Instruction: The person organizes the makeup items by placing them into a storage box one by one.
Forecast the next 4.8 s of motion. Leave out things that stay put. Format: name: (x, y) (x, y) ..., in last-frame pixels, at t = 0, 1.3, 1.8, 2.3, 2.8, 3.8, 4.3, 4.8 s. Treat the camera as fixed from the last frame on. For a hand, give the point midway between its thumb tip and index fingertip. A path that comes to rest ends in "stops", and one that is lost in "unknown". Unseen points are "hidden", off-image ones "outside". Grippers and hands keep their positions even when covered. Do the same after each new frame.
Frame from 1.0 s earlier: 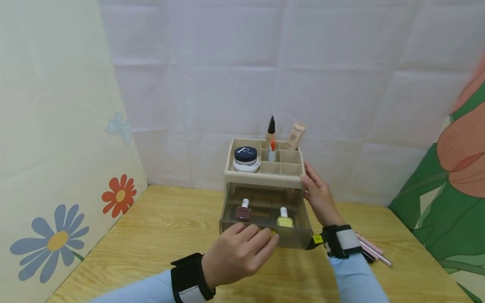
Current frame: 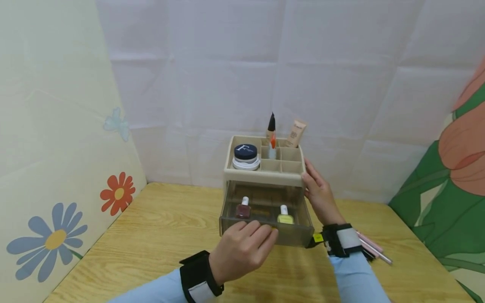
translucent drawer with gold handle: (266, 214) (264, 200) (263, 194) stops
left hand: (285, 232) (282, 199) (281, 193) (281, 192) (267, 189) (239, 157) stops

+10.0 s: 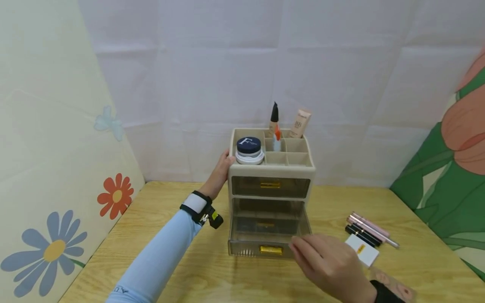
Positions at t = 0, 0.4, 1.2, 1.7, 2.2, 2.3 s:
right hand: (303, 247) (350, 210) (380, 207) (381, 218) (379, 221) (379, 221)

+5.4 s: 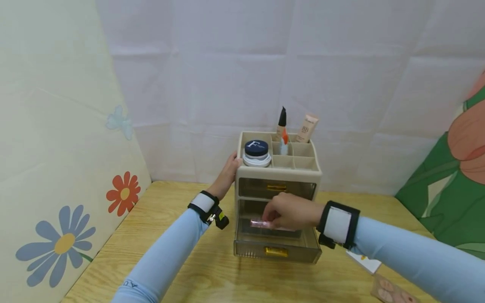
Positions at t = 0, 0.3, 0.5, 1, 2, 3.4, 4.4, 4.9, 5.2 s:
pink mascara tube: (271, 226) (272, 231) (273, 234) (272, 239) (275, 254) stops
right hand: (276, 226) (278, 232) (279, 235) (278, 240) (279, 241) (368, 212) (386, 231) stops

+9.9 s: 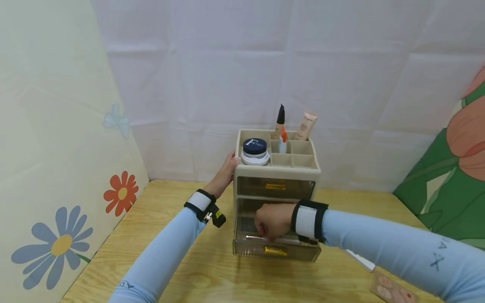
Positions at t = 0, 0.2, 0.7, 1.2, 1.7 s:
right hand: (278, 240) (278, 240) (278, 240) (279, 227) (314, 207)

